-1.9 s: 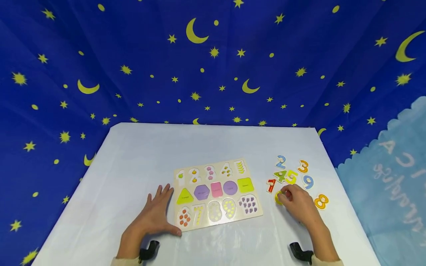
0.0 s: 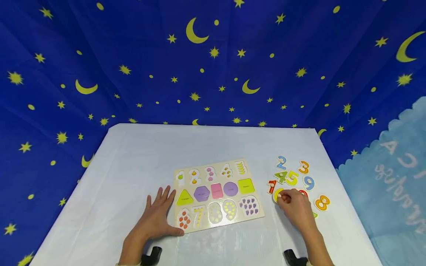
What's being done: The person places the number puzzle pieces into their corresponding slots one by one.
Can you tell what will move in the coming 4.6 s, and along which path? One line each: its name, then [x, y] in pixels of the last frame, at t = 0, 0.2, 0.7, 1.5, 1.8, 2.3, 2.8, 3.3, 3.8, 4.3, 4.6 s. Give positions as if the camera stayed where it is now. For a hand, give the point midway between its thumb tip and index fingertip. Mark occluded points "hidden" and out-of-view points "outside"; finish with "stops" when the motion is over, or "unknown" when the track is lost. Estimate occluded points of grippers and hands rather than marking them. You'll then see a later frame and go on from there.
yellow number 6 puzzle piece: [278, 195] [276, 195] [270, 195] [254, 201] [246, 203] [233, 207] [223, 208] [213, 209] [199, 214] [189, 216] [184, 220]
right hand: [279, 197] [277, 197] [269, 198] [253, 204] [245, 206] [232, 210] [222, 211] [212, 211] [200, 215] [188, 218] [183, 220]

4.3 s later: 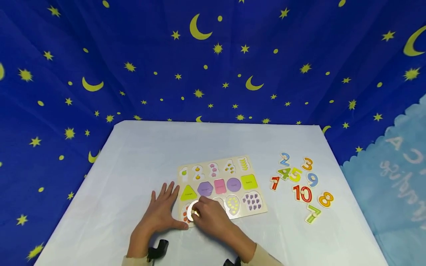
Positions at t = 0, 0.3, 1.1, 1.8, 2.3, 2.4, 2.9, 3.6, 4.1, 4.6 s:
right hand: [192, 213] [187, 214] [186, 215] [186, 213] [199, 206] [199, 206] [192, 211] [201, 202] [217, 194] [234, 187]

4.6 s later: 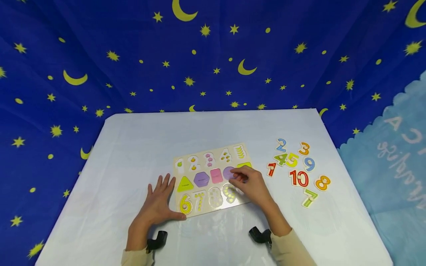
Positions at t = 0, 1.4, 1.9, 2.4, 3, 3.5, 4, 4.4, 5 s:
red number 1 puzzle piece: [272, 169] [272, 169] [271, 170] [271, 170] [265, 170] [259, 169] [251, 169] [245, 167] [231, 167]
right hand: [229, 177] [274, 171] [270, 169] [271, 168] [266, 168] [259, 168] [251, 167] [244, 165] [229, 166]

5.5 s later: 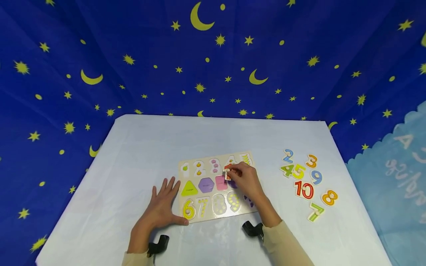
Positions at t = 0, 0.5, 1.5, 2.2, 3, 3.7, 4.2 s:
red number 1 puzzle piece: [228, 173] [221, 172] [207, 171] [192, 170] [186, 170] stops
right hand: [227, 171] [219, 170] [204, 169] [189, 168] [182, 169] [182, 169] [190, 167]

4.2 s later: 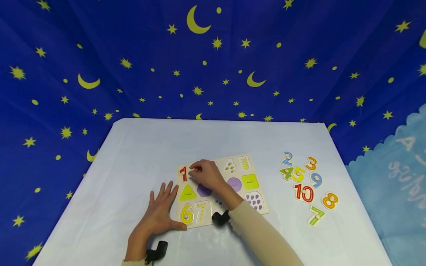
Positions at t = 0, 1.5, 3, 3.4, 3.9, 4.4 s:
right hand: [188, 170] [214, 170] [258, 170] [270, 170] [283, 169] [286, 169]

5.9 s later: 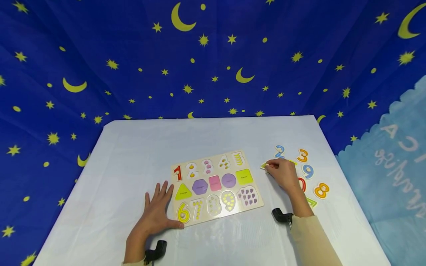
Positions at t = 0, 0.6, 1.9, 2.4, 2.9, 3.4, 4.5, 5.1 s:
green number 4 puzzle piece: [266, 166] [258, 164] [236, 159] [226, 163] stops
right hand: [266, 165] [257, 164] [235, 159] [227, 162] [222, 162] [221, 162] [230, 158] [242, 157]

